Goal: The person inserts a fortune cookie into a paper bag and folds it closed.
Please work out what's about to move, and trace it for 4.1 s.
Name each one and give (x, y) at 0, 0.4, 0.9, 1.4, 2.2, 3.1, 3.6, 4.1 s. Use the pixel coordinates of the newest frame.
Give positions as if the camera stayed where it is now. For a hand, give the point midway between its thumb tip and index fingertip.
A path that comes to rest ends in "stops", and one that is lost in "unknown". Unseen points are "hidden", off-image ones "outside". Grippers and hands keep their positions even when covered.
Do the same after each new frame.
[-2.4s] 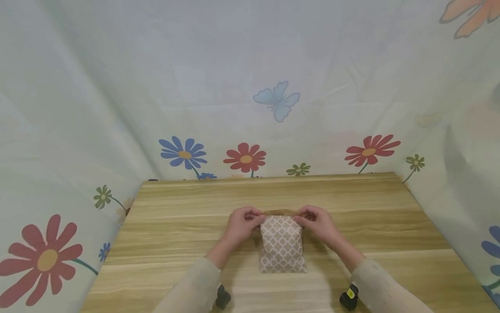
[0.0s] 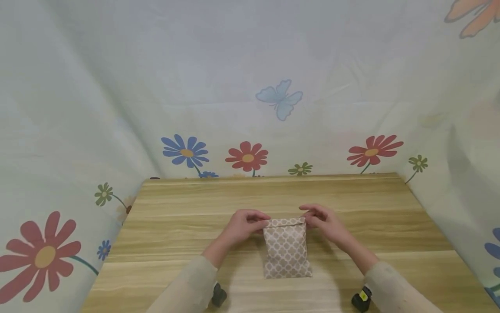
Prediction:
patterned paper bag: (287, 249) (287, 247) (285, 250) (284, 250) (282, 250) (277, 248) (280, 250) (279, 246)
right hand: (297, 211) (283, 216) (277, 223) (280, 223) (282, 226) (289, 224) stops

